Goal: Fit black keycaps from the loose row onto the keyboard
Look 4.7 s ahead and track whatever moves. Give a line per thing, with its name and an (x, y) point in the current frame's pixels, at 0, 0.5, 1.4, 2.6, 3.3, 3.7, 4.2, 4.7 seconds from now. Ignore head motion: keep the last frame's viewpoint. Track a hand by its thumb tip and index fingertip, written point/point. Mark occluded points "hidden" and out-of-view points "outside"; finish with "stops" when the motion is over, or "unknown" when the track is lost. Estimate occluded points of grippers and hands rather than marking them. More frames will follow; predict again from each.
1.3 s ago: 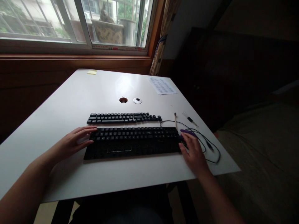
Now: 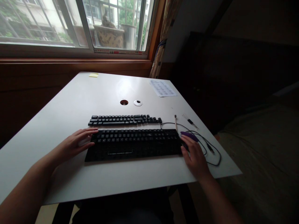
wide black keycap: (95, 117) (95, 117) (95, 117) (95, 117) (92, 115) (87, 114) (85, 132) (91, 144)
left hand: (93, 144)/(98, 132) (93, 144)/(98, 132) (94, 144)/(99, 133) (95, 115)/(95, 115) (93, 115)/(93, 115) (89, 115)/(87, 115) (84, 133)/(86, 133) (91, 146)/(92, 145)

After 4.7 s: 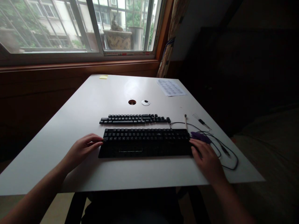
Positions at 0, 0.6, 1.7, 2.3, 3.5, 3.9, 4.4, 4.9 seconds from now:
wide black keycap: (103, 141) (103, 142) (105, 142) (105, 142) (133, 154) (137, 156) (138, 153) (140, 151)
purple cleaning cloth: (200, 137) (200, 137) (200, 137) (200, 137) (169, 145) (143, 156) (144, 157) (154, 152)
left hand: (103, 143)/(104, 142) (104, 146)/(105, 144) (102, 144)/(111, 144) (103, 145)/(105, 141) (133, 157)/(132, 153) (139, 159)/(139, 153) (140, 157)/(141, 153) (137, 155)/(137, 149)
right hand: (193, 149)/(189, 141) (192, 148)/(188, 141) (192, 149)/(189, 142) (193, 148)/(189, 142) (175, 146)/(174, 140) (145, 158)/(141, 150) (147, 158)/(143, 155) (158, 151)/(157, 147)

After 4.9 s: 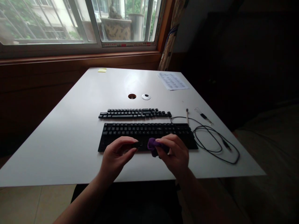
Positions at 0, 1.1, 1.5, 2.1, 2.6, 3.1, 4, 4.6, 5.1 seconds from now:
purple cleaning cloth: (154, 146) (150, 145) (146, 149) (148, 151) (145, 149) (145, 149) (147, 148) (149, 151) (150, 155)
left hand: (136, 149)/(136, 144) (135, 148)/(132, 139) (136, 150)/(131, 131) (137, 152)/(134, 141) (137, 151)/(131, 134) (137, 152)/(132, 137) (139, 152)/(133, 139) (141, 151)/(138, 145) (141, 152)/(141, 148)
right hand: (158, 145)/(157, 142) (152, 145)/(149, 140) (145, 150)/(143, 143) (146, 149)/(145, 144) (146, 150)/(143, 145) (147, 150)/(142, 146) (147, 150)/(144, 143) (147, 151)/(145, 144) (147, 151)/(145, 146)

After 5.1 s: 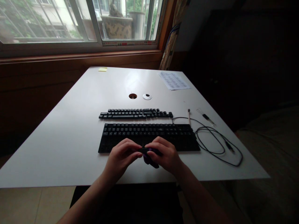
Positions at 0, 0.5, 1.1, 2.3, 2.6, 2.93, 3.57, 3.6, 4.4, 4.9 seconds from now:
wide black keycap: (143, 150) (144, 150) (143, 147) (141, 145) (139, 147) (138, 148) (139, 148) (139, 148) (137, 147) (142, 145)
purple cleaning cloth: (150, 156) (150, 157) (151, 148) (152, 147) (146, 149) (145, 150) (148, 145) (147, 145) (146, 150) (149, 154)
left hand: (142, 153)/(141, 150) (142, 154)/(144, 149) (139, 150)/(142, 148) (136, 150)/(141, 147) (135, 150)/(139, 147) (134, 149)/(138, 147) (132, 149)/(137, 147) (132, 149)/(137, 147) (132, 149)/(136, 147) (138, 151)/(137, 142)
right hand: (148, 153)/(145, 147) (148, 152)/(146, 147) (149, 150)/(149, 147) (150, 147)/(152, 142) (144, 151)/(142, 149) (143, 151)/(140, 149) (149, 147)/(147, 145) (148, 148)/(146, 146) (144, 150)/(142, 143) (146, 148)/(144, 143)

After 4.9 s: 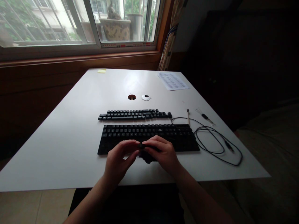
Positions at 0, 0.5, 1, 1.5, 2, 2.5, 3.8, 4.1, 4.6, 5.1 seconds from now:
wide black keycap: (141, 146) (141, 146) (138, 148) (138, 147) (138, 148) (138, 147) (103, 139) stops
purple cleaning cloth: (148, 155) (148, 154) (145, 152) (144, 147) (144, 147) (144, 147) (151, 151) stops
left hand: (137, 152)/(135, 143) (136, 148)/(134, 142) (138, 150)/(136, 147) (138, 150)/(135, 148) (137, 150)/(135, 147) (138, 150)/(136, 147) (102, 142)/(103, 139) (102, 143)/(103, 139) (99, 147)/(104, 139) (100, 145)/(106, 140)
right hand: (145, 148)/(142, 144) (146, 147)/(143, 142) (143, 151)/(139, 147) (144, 152)/(139, 147) (144, 153)/(140, 148) (144, 153)/(140, 149) (152, 149)/(148, 147) (152, 149)/(148, 147) (153, 149)/(149, 147) (153, 147)/(150, 145)

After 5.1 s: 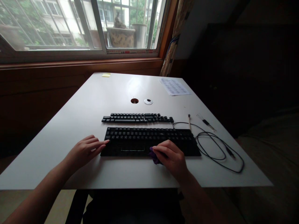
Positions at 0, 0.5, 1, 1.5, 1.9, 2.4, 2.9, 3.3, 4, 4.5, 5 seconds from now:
purple cleaning cloth: (155, 155) (156, 155) (157, 154) (197, 136) (206, 138) stops
left hand: (104, 146)/(110, 142) (103, 147)/(109, 142) (101, 147)/(108, 142) (102, 147)/(107, 141) (100, 141)/(103, 130) (105, 130)/(108, 126) (102, 126)/(105, 124) (108, 113)/(109, 113) (113, 114)/(112, 114) (112, 113)/(111, 114) (109, 115)/(108, 114)
right hand: (156, 151)/(153, 149) (156, 150)/(154, 149) (158, 149)/(156, 147) (199, 130)/(199, 127) (179, 132)/(177, 128) (112, 165)/(106, 151) (115, 158)/(105, 150) stops

